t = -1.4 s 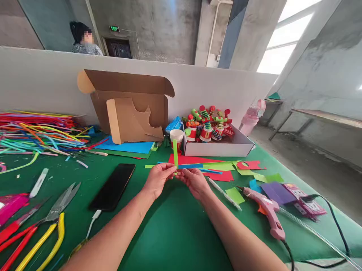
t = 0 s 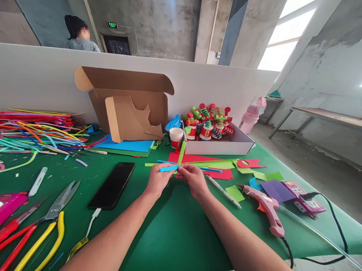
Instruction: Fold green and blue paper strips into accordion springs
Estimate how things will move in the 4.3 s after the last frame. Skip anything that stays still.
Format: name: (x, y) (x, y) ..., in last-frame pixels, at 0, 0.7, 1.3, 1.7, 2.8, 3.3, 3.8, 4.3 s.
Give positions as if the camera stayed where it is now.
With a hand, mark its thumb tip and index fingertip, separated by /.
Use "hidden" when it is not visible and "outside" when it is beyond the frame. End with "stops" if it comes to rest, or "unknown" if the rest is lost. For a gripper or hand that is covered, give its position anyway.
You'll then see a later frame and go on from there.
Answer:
right hand: (177, 166)/(178, 169) (176, 167)/(175, 169) (176, 167)/(175, 171) (177, 165)/(176, 172) (177, 166)/(182, 168) (179, 165)/(181, 166) (188, 158)/(187, 163) (178, 166)/(179, 168)

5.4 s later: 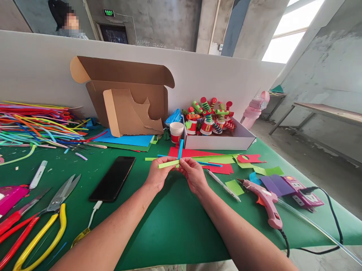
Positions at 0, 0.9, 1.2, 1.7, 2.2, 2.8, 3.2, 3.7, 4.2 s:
left hand: (181, 163)/(178, 159) (182, 161)/(181, 159) (182, 160)/(181, 160) (181, 160)/(177, 162) (179, 159)/(174, 162) (179, 159)/(174, 162) (181, 160)/(176, 161) (177, 157)/(174, 158) (180, 159)/(175, 159)

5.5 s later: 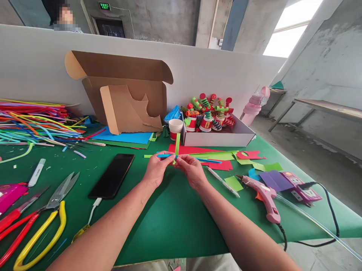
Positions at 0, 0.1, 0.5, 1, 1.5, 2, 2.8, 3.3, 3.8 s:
right hand: (177, 157)/(177, 158) (177, 157)/(178, 157) (180, 156)/(182, 157) (174, 158)/(179, 162) (176, 157)/(176, 161) (176, 156)/(177, 161) (174, 160)/(179, 162) (180, 156)/(185, 159) (178, 156)/(184, 160)

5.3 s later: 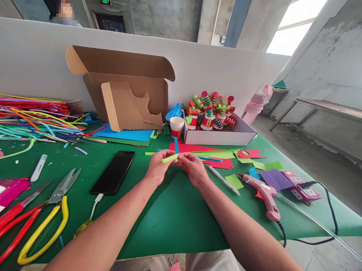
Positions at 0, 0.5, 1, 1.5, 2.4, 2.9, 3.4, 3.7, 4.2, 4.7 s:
left hand: (182, 156)/(177, 154) (181, 155)/(178, 155) (183, 154)/(181, 154) (181, 154)/(177, 156) (169, 143)/(167, 145) (181, 153)/(177, 154) (182, 154)/(178, 155) stops

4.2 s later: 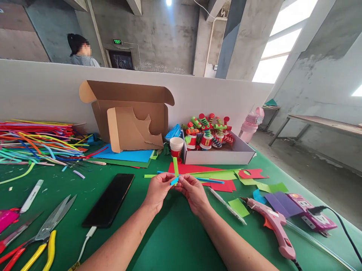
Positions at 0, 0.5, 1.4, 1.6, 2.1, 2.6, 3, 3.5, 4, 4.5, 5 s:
left hand: (183, 178)/(177, 177) (182, 177)/(179, 179) (181, 179)/(178, 177) (181, 180)/(178, 179) (180, 177)/(177, 179) (180, 175)/(177, 176) (169, 167)/(167, 167) (180, 176)/(177, 176) (180, 177)/(177, 176) (176, 174)/(174, 173) (179, 177)/(176, 176)

